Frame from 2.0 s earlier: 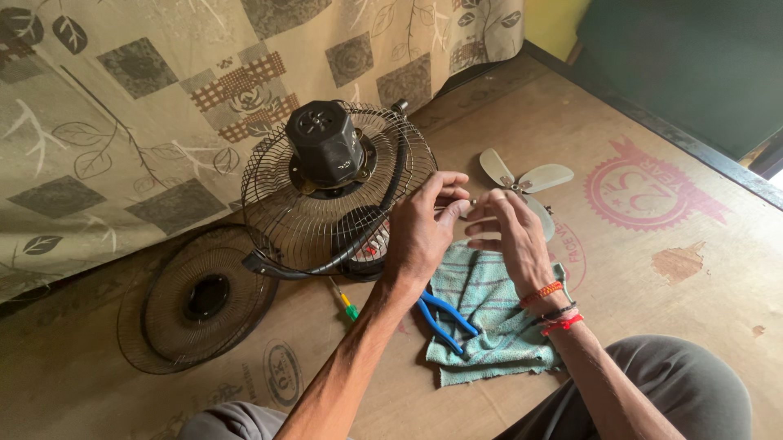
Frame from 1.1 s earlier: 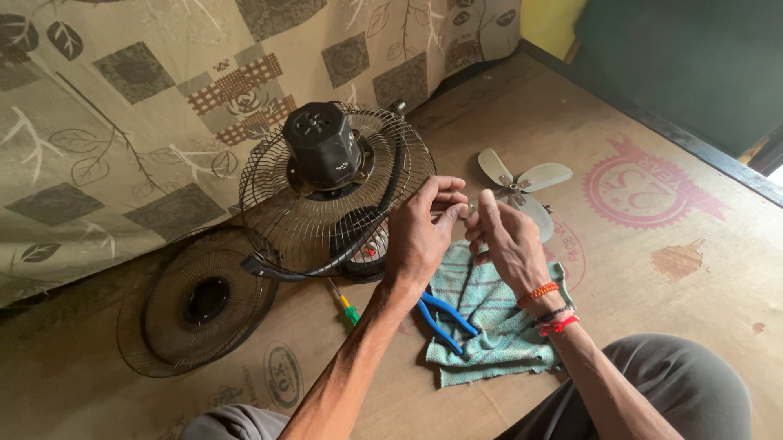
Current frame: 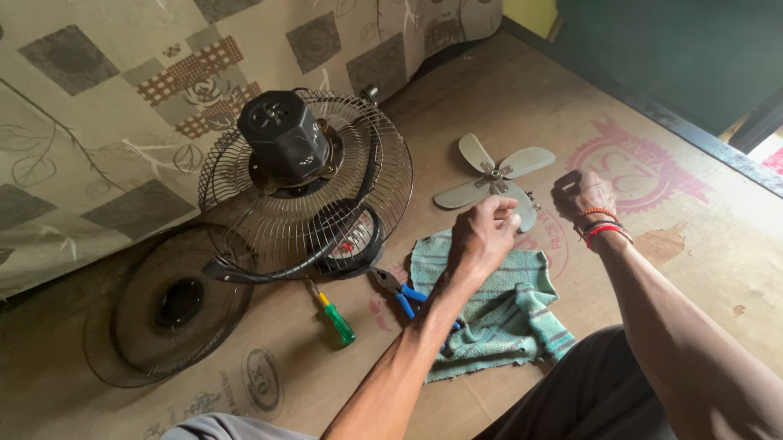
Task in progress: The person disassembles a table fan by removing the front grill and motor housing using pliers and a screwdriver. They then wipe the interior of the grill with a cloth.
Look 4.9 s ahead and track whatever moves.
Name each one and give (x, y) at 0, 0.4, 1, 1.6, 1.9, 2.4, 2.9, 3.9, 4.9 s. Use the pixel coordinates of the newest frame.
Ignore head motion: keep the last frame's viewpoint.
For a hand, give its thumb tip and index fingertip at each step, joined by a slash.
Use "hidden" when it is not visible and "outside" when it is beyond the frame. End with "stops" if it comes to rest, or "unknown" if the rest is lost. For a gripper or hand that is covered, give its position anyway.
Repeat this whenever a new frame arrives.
blue-handled pliers: (409, 297) (409, 297) (394, 329) (399, 295) (358, 279) (74, 394) (44, 424) (158, 346) (19, 397)
black table fan with rear grill: (303, 183) (303, 183) (303, 183) (298, 186) (279, 193) (291, 182) (269, 190) (292, 187) (277, 189)
left hand: (517, 218)/(512, 205) (465, 225)/(464, 215) (418, 245)/(412, 237) (387, 248)/(372, 235) (351, 252)/(357, 242) (347, 268)/(351, 258) (316, 212)/(249, 170) (314, 226)/(276, 137) (316, 231)/(277, 144)
right hand: (553, 190)/(553, 191) (524, 200)/(525, 201) (417, 334)/(422, 285) (428, 285)/(438, 290) (440, 248)/(439, 251) (380, 263)/(377, 252) (367, 270)/(364, 260) (388, 263)/(364, 272) (365, 240)/(371, 253)

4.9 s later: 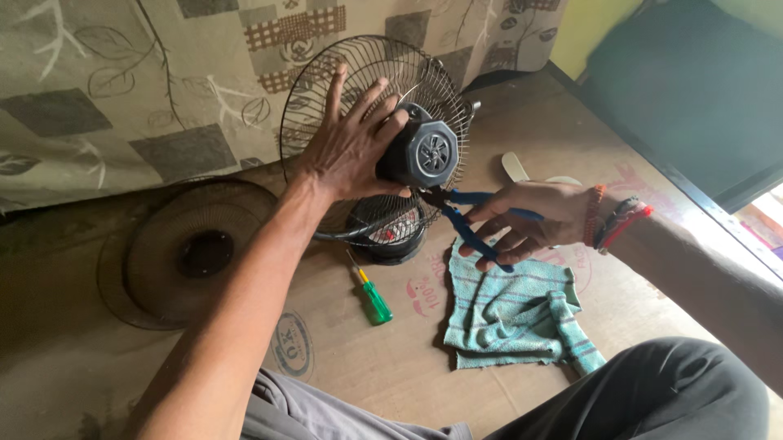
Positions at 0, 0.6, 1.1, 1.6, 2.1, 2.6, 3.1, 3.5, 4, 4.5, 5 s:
right hand: (474, 215)/(467, 231) (472, 200)/(474, 217) (468, 206)/(468, 223) (469, 198)/(467, 220) (461, 219)/(476, 233) (461, 225)/(473, 235) (465, 218)/(481, 228) (464, 210)/(469, 227) (463, 207)/(464, 225) (464, 223)/(478, 235) (461, 225)/(479, 234)

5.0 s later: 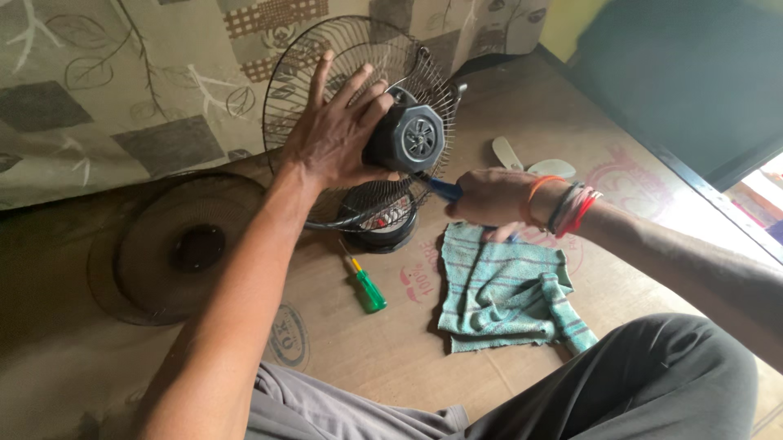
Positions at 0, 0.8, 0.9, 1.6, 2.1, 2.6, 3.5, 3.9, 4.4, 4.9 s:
blue-handled pliers: (447, 191) (451, 196) (451, 191) (442, 188) (447, 188) (479, 237) (478, 279) stops
right hand: (450, 213)/(469, 222) (452, 198)/(463, 218) (452, 206)/(463, 218) (459, 211)/(470, 193) (475, 213)/(474, 183) (488, 252)/(495, 242) (418, 178)/(421, 171) stops

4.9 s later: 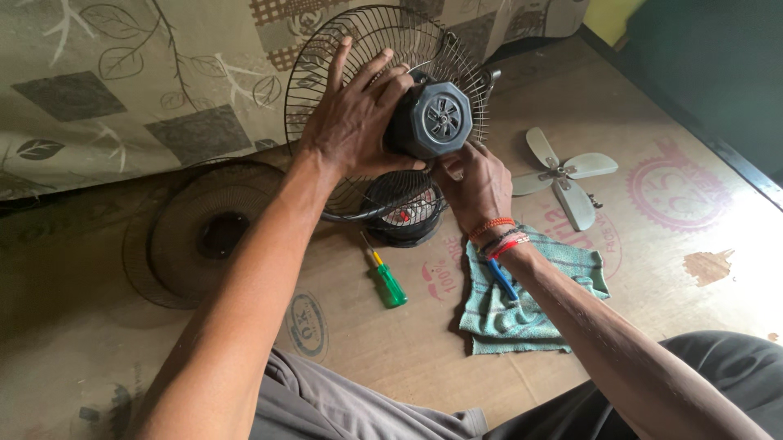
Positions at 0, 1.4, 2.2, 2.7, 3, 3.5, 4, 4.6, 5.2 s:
right hand: (437, 168)/(444, 159) (436, 163)/(443, 158) (430, 168)/(449, 143) stops

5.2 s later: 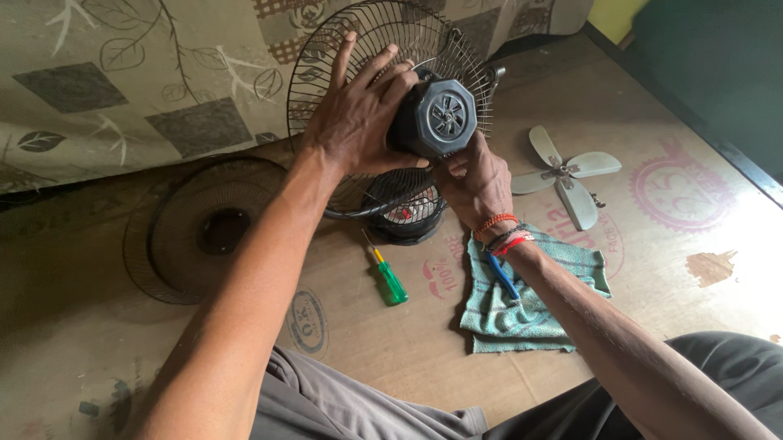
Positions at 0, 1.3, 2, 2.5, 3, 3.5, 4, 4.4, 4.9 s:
right hand: (435, 164)/(456, 139) (440, 166)/(458, 139) (437, 164)/(456, 138) (439, 164)/(454, 141) (436, 162)/(454, 141) (438, 166)/(452, 144) (438, 167)/(450, 144) (440, 164)/(452, 148) (439, 165)/(447, 156)

